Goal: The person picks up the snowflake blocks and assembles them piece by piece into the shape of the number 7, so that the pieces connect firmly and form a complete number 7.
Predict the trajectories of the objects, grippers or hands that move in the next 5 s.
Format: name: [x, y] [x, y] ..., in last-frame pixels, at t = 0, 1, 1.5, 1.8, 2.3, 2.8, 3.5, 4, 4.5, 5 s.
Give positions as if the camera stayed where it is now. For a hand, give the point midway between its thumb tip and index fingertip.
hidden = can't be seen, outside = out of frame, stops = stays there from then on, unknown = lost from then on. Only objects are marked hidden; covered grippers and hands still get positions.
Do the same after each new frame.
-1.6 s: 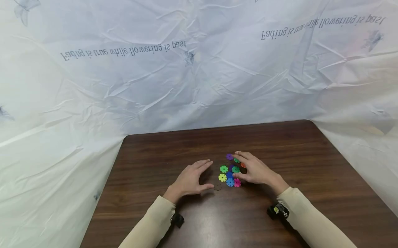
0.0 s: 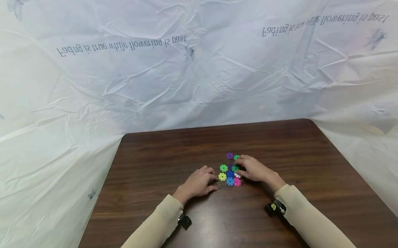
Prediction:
brown snowflake block: [218, 185] [214, 179] [214, 173] [213, 172] [209, 168] [209, 167] [210, 166] [209, 165] [208, 166] [206, 167]
green snowflake block: [235, 168] [235, 167] [233, 164] [228, 163] [221, 161] [217, 160] [217, 160] [215, 162] [214, 162] [211, 165]
left hand: [220, 187] [217, 182] [216, 175] [214, 173] [212, 170] [210, 169] [210, 168] [210, 168] [210, 169] [208, 171]
right hand: [237, 171] [235, 166] [235, 163] [231, 162] [224, 160] [220, 160] [220, 160] [219, 161] [216, 162] [214, 164]

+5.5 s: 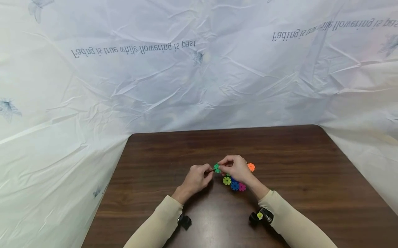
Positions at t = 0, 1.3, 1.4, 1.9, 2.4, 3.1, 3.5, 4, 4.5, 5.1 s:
right hand: [219, 168] [228, 161] [229, 160] [233, 162] [233, 164] [232, 165] [232, 166] [231, 167] [233, 165] [230, 159]

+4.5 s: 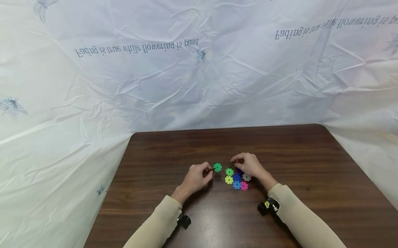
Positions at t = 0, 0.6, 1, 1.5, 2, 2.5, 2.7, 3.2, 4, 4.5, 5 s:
brown snowflake block: [233, 164] [230, 159] [227, 159] [225, 161] [222, 162] [223, 162] [223, 161] [223, 161] [222, 165] [218, 166] [214, 164]
right hand: [235, 165] [232, 158] [230, 160] [229, 162] [226, 161] [226, 161] [226, 161] [231, 156] [242, 155] [242, 156] [243, 160]

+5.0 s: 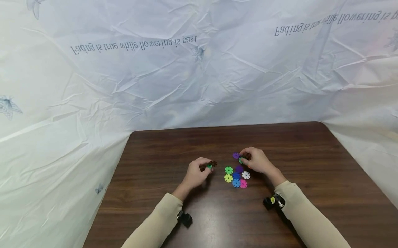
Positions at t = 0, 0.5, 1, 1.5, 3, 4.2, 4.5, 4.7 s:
green snowflake block: [241, 160] [243, 160] [243, 160] [241, 157] [228, 155] [221, 159] stops
right hand: [242, 159] [243, 161] [244, 161] [243, 158] [231, 154] [224, 158] stops

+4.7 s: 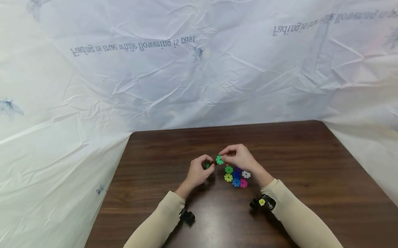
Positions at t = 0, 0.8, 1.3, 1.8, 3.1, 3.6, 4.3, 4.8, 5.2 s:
right hand: [222, 158] [221, 160] [221, 161] [221, 161] [229, 154] [233, 153] [234, 154] stops

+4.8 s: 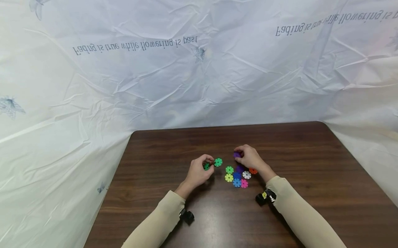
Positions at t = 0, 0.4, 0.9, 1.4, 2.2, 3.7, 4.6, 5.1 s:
purple snowflake block: [237, 155] [237, 156] [236, 157] [233, 156] [227, 158] [222, 160] stops
right hand: [237, 156] [237, 156] [237, 156] [234, 154] [229, 157] [225, 160] [225, 161] [228, 156]

